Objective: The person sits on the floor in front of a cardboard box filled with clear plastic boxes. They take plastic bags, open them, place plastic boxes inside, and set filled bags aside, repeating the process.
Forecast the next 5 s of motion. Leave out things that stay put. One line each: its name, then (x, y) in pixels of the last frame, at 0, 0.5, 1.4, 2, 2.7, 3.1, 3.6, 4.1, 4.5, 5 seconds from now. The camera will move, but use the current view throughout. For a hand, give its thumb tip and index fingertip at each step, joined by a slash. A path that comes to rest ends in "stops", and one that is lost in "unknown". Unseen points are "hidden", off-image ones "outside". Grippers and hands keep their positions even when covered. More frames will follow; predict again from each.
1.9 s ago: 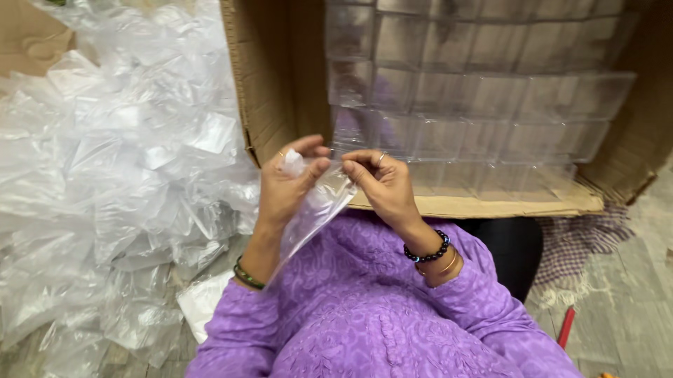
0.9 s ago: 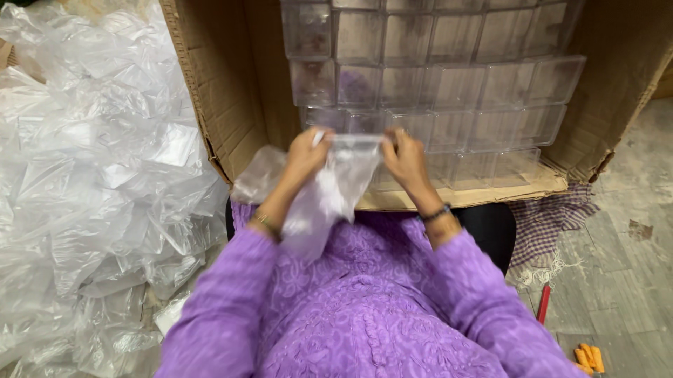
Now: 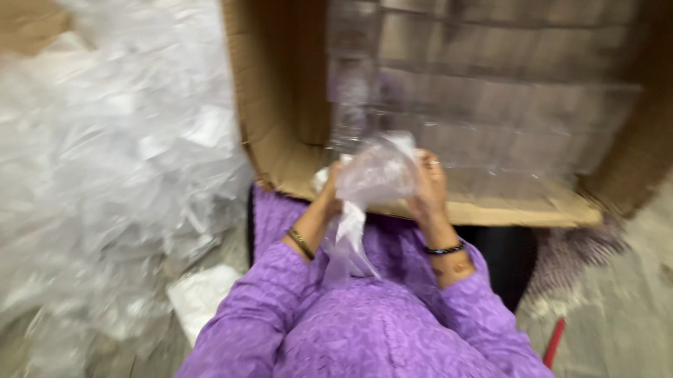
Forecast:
bunch of folded plastic bags: (350, 229) (226, 225) (286, 172) (371, 219) (347, 248) (342, 265) (342, 255) (342, 261) (343, 257) (345, 269)
clear plastic bag: (376, 171) (231, 126) hidden hidden hidden hidden hidden hidden hidden hidden
clear plastic bag: hidden hidden hidden hidden (358, 266) (333, 275) (298, 282) (302, 282) (299, 276) (327, 264)
clear plastic box: (379, 173) (231, 126) hidden hidden hidden hidden hidden hidden hidden hidden
left hand: (364, 160)/(378, 164) (173, 147)/(192, 143) (248, 154)/(263, 114) (369, 184)/(372, 179) (360, 201)/(352, 209) (358, 204)/(358, 210) (353, 211)/(350, 205) (353, 207)/(348, 222) (353, 207)/(351, 209) (356, 214)/(364, 216)
right hand: (418, 155)/(415, 151) (339, 168)/(341, 173) (300, 183)/(305, 157) (390, 192)/(390, 188) (383, 202)/(379, 196) (380, 205)/(378, 206) (376, 207)/(372, 209) (370, 212)/(369, 216) (375, 203)/(371, 214) (385, 199)/(380, 210)

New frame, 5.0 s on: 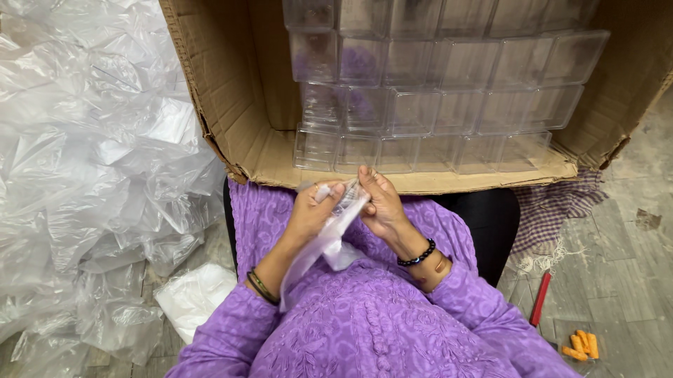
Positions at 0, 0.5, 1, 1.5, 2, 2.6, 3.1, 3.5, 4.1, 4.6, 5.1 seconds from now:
bunch of folded plastic bags: (333, 244) (275, 241) (282, 209) (259, 278) (208, 312) (153, 154) (225, 193) (294, 230) (307, 190) (316, 192) (323, 223)
clear plastic bag: (316, 242) (305, 211) (285, 155) (226, 230) (234, 210) hidden hidden hidden hidden hidden hidden
clear plastic box: hidden (316, 146) (305, 151) (232, 222) (230, 206) hidden hidden hidden hidden hidden hidden
left hand: (338, 189)/(347, 190) (272, 174)/(282, 182) (288, 129)/(293, 132) (220, 208)/(239, 208) (217, 251)/(243, 262) (95, 81)/(122, 82) (164, 162)/(181, 127) (271, 157)/(285, 177) (300, 162)/(305, 156) (323, 175)/(308, 175) (337, 181)/(334, 192)
right hand: (364, 171)/(361, 182) (355, 178)/(354, 181) (333, 135)/(330, 134) (268, 194)/(271, 197) (209, 239)/(207, 214) (232, 182)/(236, 172) (230, 210)/(232, 177) (282, 191)/(286, 191) (322, 153)/(327, 177) (344, 173)/(340, 170) (357, 174)/(353, 178)

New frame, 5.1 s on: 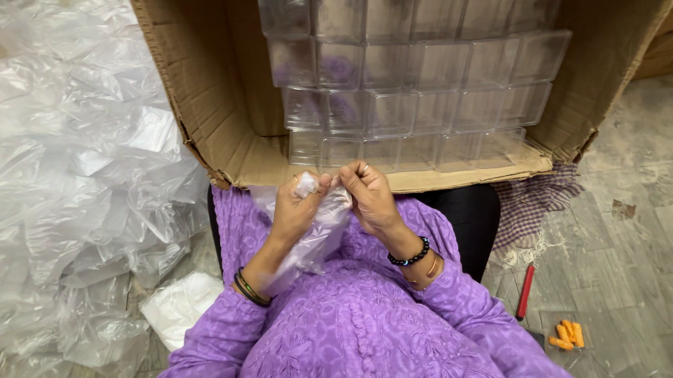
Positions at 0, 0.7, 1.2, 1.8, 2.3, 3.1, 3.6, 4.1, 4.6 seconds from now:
bunch of folded plastic bags: (316, 220) (331, 214) (405, 117) (364, 193) (133, 208) (398, 105) (323, 144) (329, 172) (346, 199)
clear plastic bag: (310, 239) (366, 207) (427, 62) (407, 141) (125, 141) hidden hidden hidden hidden
clear plastic box: hidden (396, 101) (437, 56) (411, 138) (124, 142) hidden hidden hidden hidden
left hand: (327, 180)/(325, 190) (344, 162)/(350, 170) (421, 22)/(413, 28) (393, 122)/(401, 136) (93, 140)/(96, 132) (467, 62)/(450, 49) (386, 117)/(373, 110) (348, 130)/(346, 126) (355, 161)/(353, 156)
right hand: (347, 172)/(343, 176) (413, 156)/(413, 158) (473, 33)/(475, 30) (438, 97)/(437, 97) (402, 129)/(403, 136) (550, 32)/(602, 15) (458, 114)/(489, 79) (408, 147)/(428, 121) (373, 163)/(370, 159)

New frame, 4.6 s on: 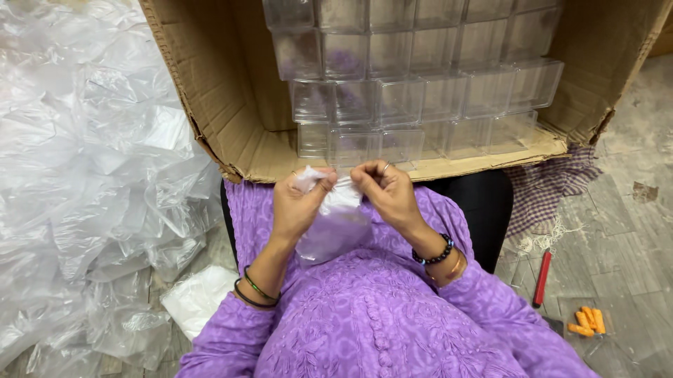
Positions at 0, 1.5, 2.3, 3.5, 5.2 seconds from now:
bunch of folded plastic bags: (328, 215) (338, 220) (343, 214) (328, 217) (167, 193)
clear plastic bag: (334, 226) (346, 228) (341, 222) (351, 167) (84, 108)
clear plastic box: (355, 150) (355, 150) (355, 150) (354, 159) (81, 104)
left hand: (336, 176)/(334, 171) (347, 177)/(336, 190) (341, 178)/(342, 185) (335, 134)/(331, 133) (86, 119)/(101, 110)
right hand: (356, 177)/(353, 172) (360, 184)/(359, 184) (359, 186)/(357, 189) (378, 142)/(377, 139) (258, 209)/(264, 206)

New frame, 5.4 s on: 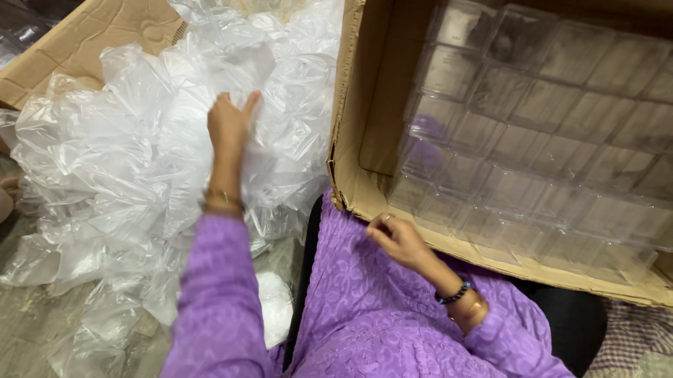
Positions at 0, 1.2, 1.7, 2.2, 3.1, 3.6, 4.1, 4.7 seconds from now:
bunch of folded plastic bags: (258, 158) (387, 294) (435, 286) (425, 296) (263, 146) (420, 240) (408, 254) (406, 272)
clear plastic bag: hidden (406, 283) (478, 244) (455, 253) (258, 60) hidden hidden hidden
clear plastic bag: hidden hidden hidden hidden hidden hidden (419, 259) (422, 275)
clear plastic box: (519, 242) (519, 242) (502, 245) (465, 253) (263, 60) hidden hidden hidden
left hand: (260, 90)/(247, 97) (418, 232)/(419, 244) (475, 220)/(473, 209) (448, 236)/(451, 243) (282, 85)/(251, 77) (460, 201)/(459, 196) (447, 232)/(435, 232) (444, 246)/(435, 239)
right hand: (368, 231)/(370, 231) (452, 237)/(444, 246) (541, 237)/(537, 233) (504, 247)/(500, 236) (440, 239)/(438, 244) (463, 235)/(464, 218) (463, 242)/(457, 242) (459, 257)/(458, 249)

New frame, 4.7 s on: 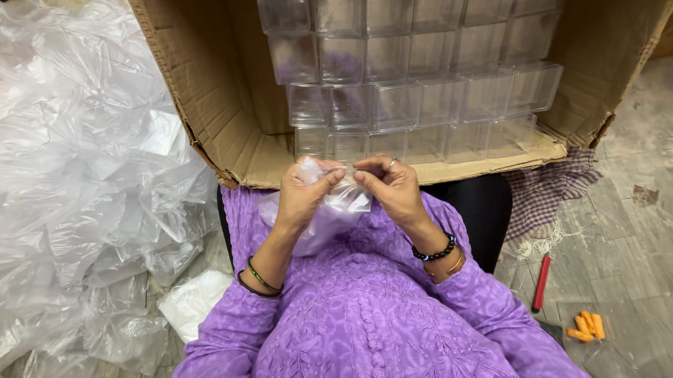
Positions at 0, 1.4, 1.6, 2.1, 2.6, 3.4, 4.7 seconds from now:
bunch of folded plastic bags: (319, 208) (338, 232) (338, 236) (300, 230) (313, 212) (252, 322) (250, 205)
clear plastic bag: (334, 205) (334, 220) (339, 222) (344, 209) (332, 158) (297, 246) hidden
clear plastic box: (348, 147) (348, 147) (348, 147) (348, 147) (340, 156) (297, 245) hidden
left hand: (342, 171)/(335, 168) (333, 195)/(338, 197) (335, 189)/(341, 202) (316, 164)/(319, 166) (323, 130)/(322, 129) (270, 250)/(281, 261) (174, 146)/(195, 124)
right hand: (360, 176)/(358, 169) (354, 185)/(356, 194) (351, 188)/(349, 194) (363, 166)/(363, 163) (361, 127)/(359, 133) (260, 208)/(266, 213) (257, 183)/(256, 152)

